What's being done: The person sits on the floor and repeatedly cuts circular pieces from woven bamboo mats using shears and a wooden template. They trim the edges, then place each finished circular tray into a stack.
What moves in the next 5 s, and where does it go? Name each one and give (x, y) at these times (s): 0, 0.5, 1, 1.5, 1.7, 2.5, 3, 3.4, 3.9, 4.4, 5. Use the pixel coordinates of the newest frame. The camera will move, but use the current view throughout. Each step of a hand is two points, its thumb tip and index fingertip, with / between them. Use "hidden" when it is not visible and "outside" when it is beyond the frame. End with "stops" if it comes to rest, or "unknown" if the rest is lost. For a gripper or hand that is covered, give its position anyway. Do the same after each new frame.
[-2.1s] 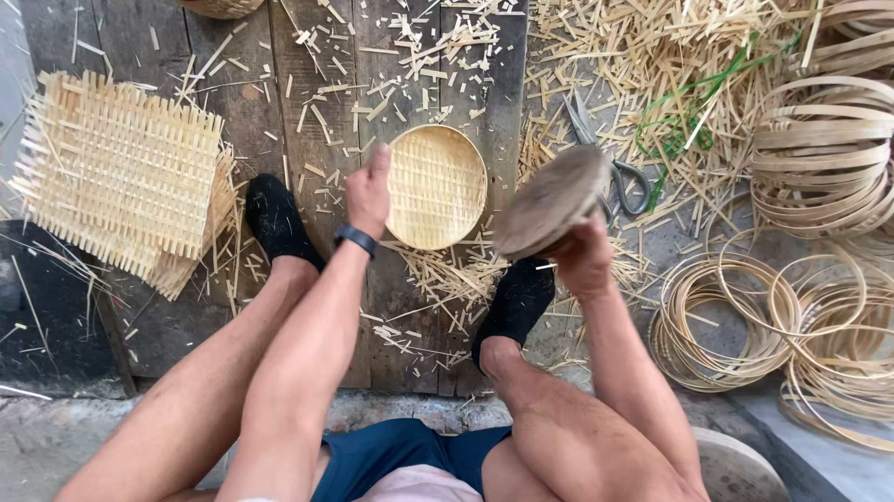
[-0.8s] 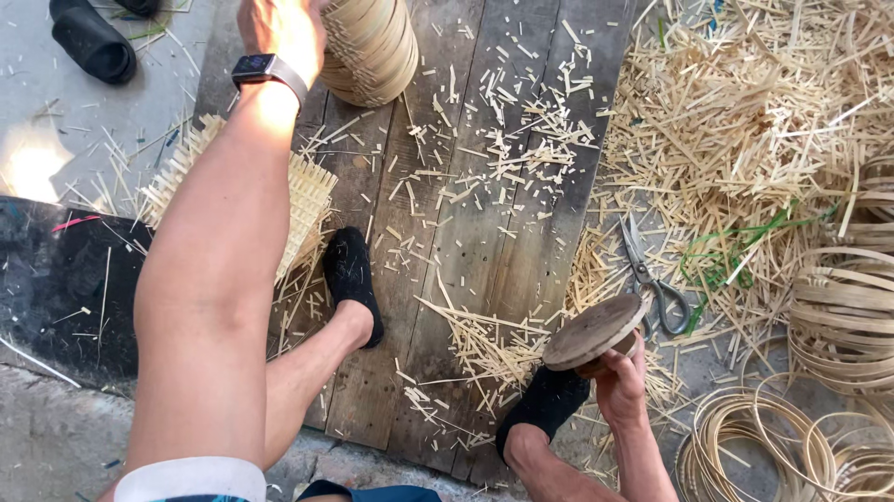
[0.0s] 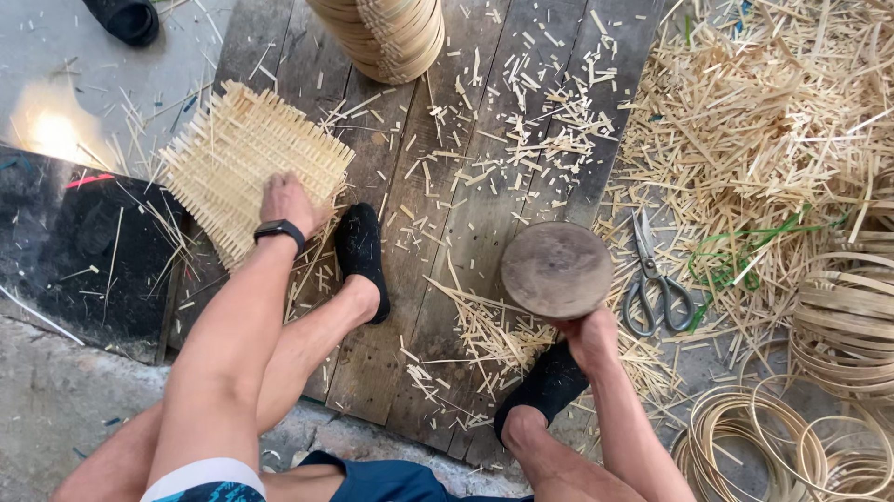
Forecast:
woven bamboo mat: (256, 167) (460, 147) (535, 260) (525, 255) (517, 248) (551, 265) stops
thin bamboo hoop: hidden hidden hidden hidden hidden (696, 359) (577, 391) (574, 388) (563, 308) (552, 337) (550, 271)
left hand: (330, 212)/(294, 178) (447, 200)/(445, 216) (492, 260)/(471, 228) (488, 250)/(484, 235) (487, 242)/(474, 220) (637, 335)/(662, 304) (604, 295)/(588, 332) (562, 263)/(549, 319) (510, 237)/(522, 255) (541, 267)/(521, 280) (502, 215)/(494, 236)
right hand: (586, 294)/(578, 284) (588, 307)/(576, 298) (570, 282)/(583, 274) (603, 289)/(625, 286) (724, 356)/(754, 355) (748, 415)/(741, 418) (593, 334)/(601, 318) (567, 316)/(565, 305) (657, 293)/(623, 296) (610, 300)/(616, 342) (617, 286)/(622, 284)

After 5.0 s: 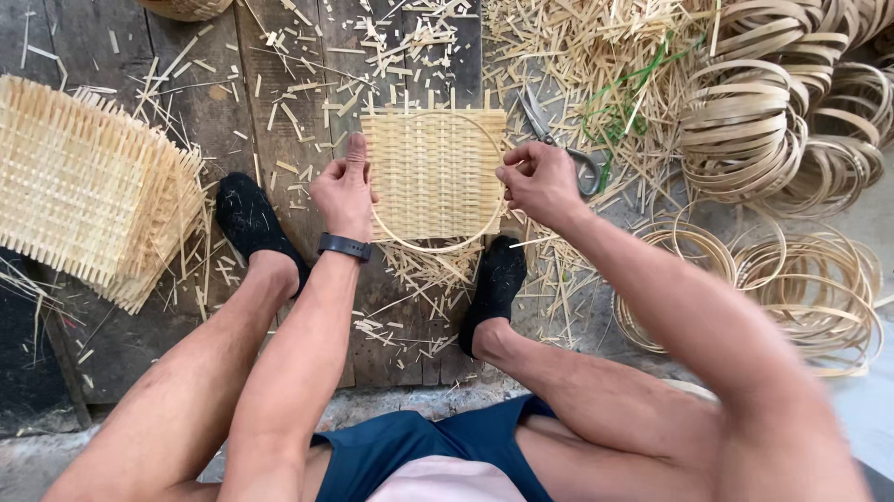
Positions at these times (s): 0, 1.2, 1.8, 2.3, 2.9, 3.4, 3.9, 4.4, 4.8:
woven bamboo mat: (434, 173) (439, 163) (438, 165) (457, 182) (450, 179) (450, 181) (442, 183) (433, 186) (450, 199)
thin bamboo hoop: (436, 181) (441, 170) (439, 176) (453, 187) (446, 181) (445, 184) (442, 182) (432, 184) (451, 200)
left hand: (364, 140)/(369, 166) (382, 168)/(378, 160) (381, 176)/(372, 169) (452, 123)/(452, 116) (440, 122)/(437, 117) (438, 123)/(438, 125) (434, 119)/(435, 123) (448, 158)/(436, 118) (423, 237)/(450, 225)
right hand: (502, 171)/(508, 167) (501, 165)/(502, 163) (501, 172)/(505, 169) (438, 241)/(432, 257) (433, 236)/(431, 251) (444, 236)/(446, 257) (457, 123)/(452, 124) (590, 125)/(578, 131) (601, 221)/(602, 215)

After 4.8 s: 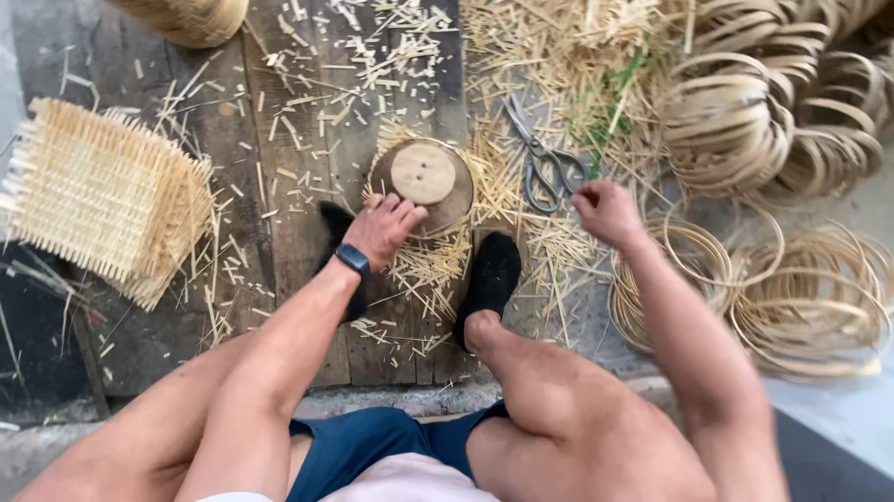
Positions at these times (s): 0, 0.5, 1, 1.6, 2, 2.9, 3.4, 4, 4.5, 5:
metal shears: (541, 155) (531, 171) (494, 185) (491, 179) (489, 174) (493, 171) (505, 165) (485, 170) stops
left hand: (399, 224)/(422, 211) (443, 209)/(416, 149) (455, 221)/(394, 164) (438, 224)/(420, 157) (416, 240)/(437, 173) (417, 240)/(439, 176) (446, 233)/(416, 162) (440, 228)/(424, 163) stops
right hand: (572, 203)/(574, 198) (535, 210)/(543, 193) (498, 208)/(519, 185) (516, 190)/(531, 181) (516, 187)/(530, 179) (520, 183)/(532, 175) (518, 186)/(541, 176) (504, 188)/(524, 174) stops

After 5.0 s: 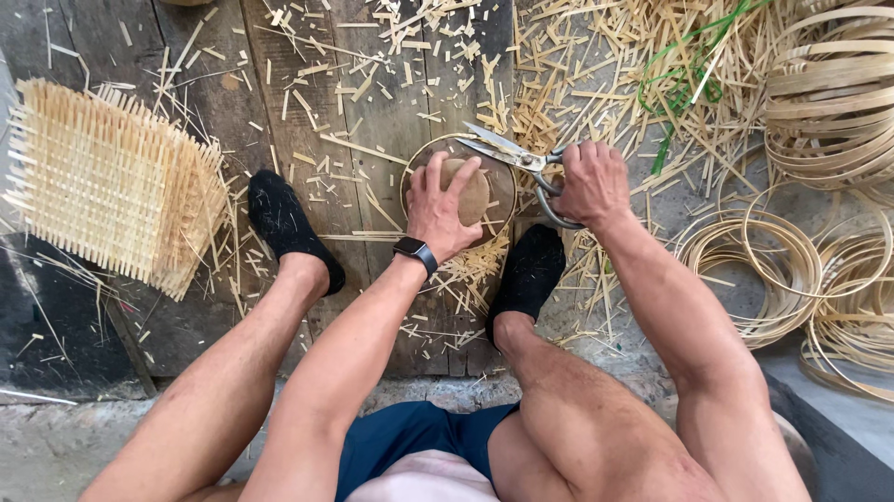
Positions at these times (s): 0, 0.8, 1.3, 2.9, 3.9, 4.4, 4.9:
round wooden template: (458, 191) (472, 205) (463, 198) (498, 197) (558, 193) (555, 197) (532, 189)
woven bamboo mat: (458, 191) (472, 203) (463, 198) (453, 178) outside hidden hidden
thin bamboo hoop: (458, 191) (472, 203) (463, 198) (453, 178) outside hidden hidden
metal shears: (532, 163) (615, 132) stops
left hand: (474, 227)/(475, 158) (485, 151)/(476, 143) (417, 164)/(411, 164) (409, 166)/(427, 159) outside unknown
right hand: (562, 183)/(578, 167) (512, 192)/(517, 194) (513, 204)/(516, 199) (506, 209)/(516, 163) (580, 205)/(582, 167) (574, 212)/(583, 168) (579, 179)/(546, 161)

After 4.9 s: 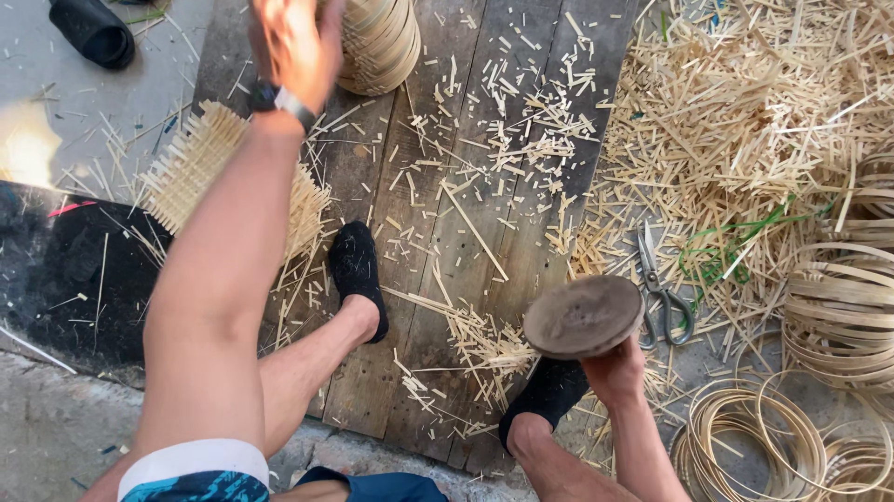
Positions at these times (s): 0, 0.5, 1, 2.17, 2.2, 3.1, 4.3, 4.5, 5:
round wooden template: (584, 317) (544, 290) (523, 274) hidden hidden hidden hidden hidden hidden
woven bamboo mat: (230, 184) (217, 202) (332, 155) (530, 268) (531, 270) (534, 271) (524, 274) stops
woven bamboo mat with protruding strips: hidden hidden (333, 153) (264, 218) (258, 220) (271, 238) stops
thin bamboo hoop: hidden hidden hidden hidden hidden hidden (616, 496) (566, 489) (570, 462)
left hand: (331, 9)/outside (271, 246)/(236, 224) (311, 176)/(313, 178) (223, 234)/(196, 217) (207, 241)/(174, 222) (466, 264)/(458, 248) (583, 323)/(589, 371) (558, 290)/(531, 363) (542, 294)/(543, 357)
right hand: (628, 321)/(598, 298) (600, 316)/(575, 313) (578, 313)/(573, 325) (562, 299)/(566, 302) (561, 299)/(565, 302) (575, 300)/(583, 298) (600, 418)/(617, 411) (560, 381)/(557, 381) (544, 366)/(552, 357)

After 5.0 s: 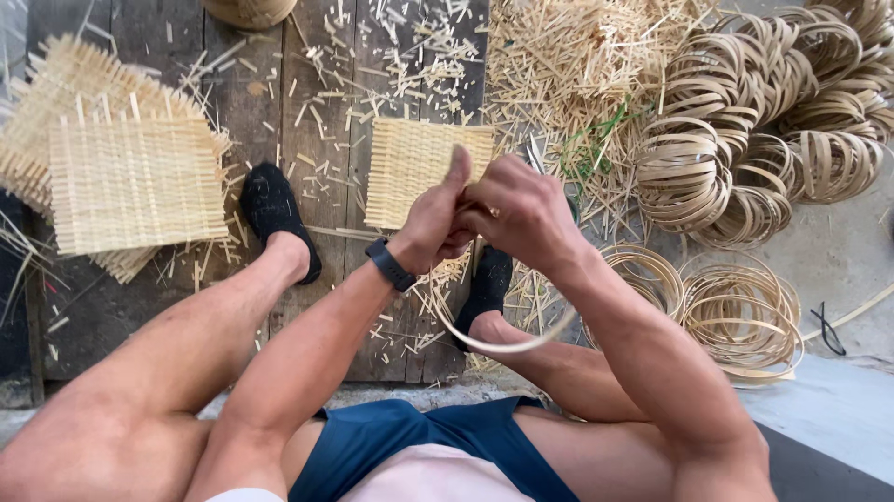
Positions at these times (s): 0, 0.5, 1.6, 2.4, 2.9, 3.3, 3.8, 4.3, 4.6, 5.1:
woven bamboo mat: (426, 174) (426, 174) (426, 174) (426, 174) (426, 174) (433, 177) (431, 171) (430, 172) (434, 154) (434, 149)
thin bamboo hoop: (506, 283) (475, 204) (452, 216) (429, 185) (429, 185) (429, 187) (428, 185) (429, 190) (428, 175) (429, 176)
left hand: (453, 151)/(465, 212) (421, 134)/(426, 166) (402, 139)/(404, 168) (382, 181)/(379, 171) (382, 183)/(374, 175) (379, 185)/(373, 178) (381, 181)/(374, 175) (393, 169)/(387, 149) (431, 124)/(429, 124) (432, 123)/(430, 122)
right hand: (468, 209)/(472, 195) (556, 158)/(533, 177) (526, 161)/(531, 198) (477, 186)/(482, 183) (476, 187)/(483, 184) (476, 186)/(482, 184) (475, 187)/(481, 186) (476, 186)/(481, 194) (447, 209)/(441, 235) (424, 231)/(423, 250)

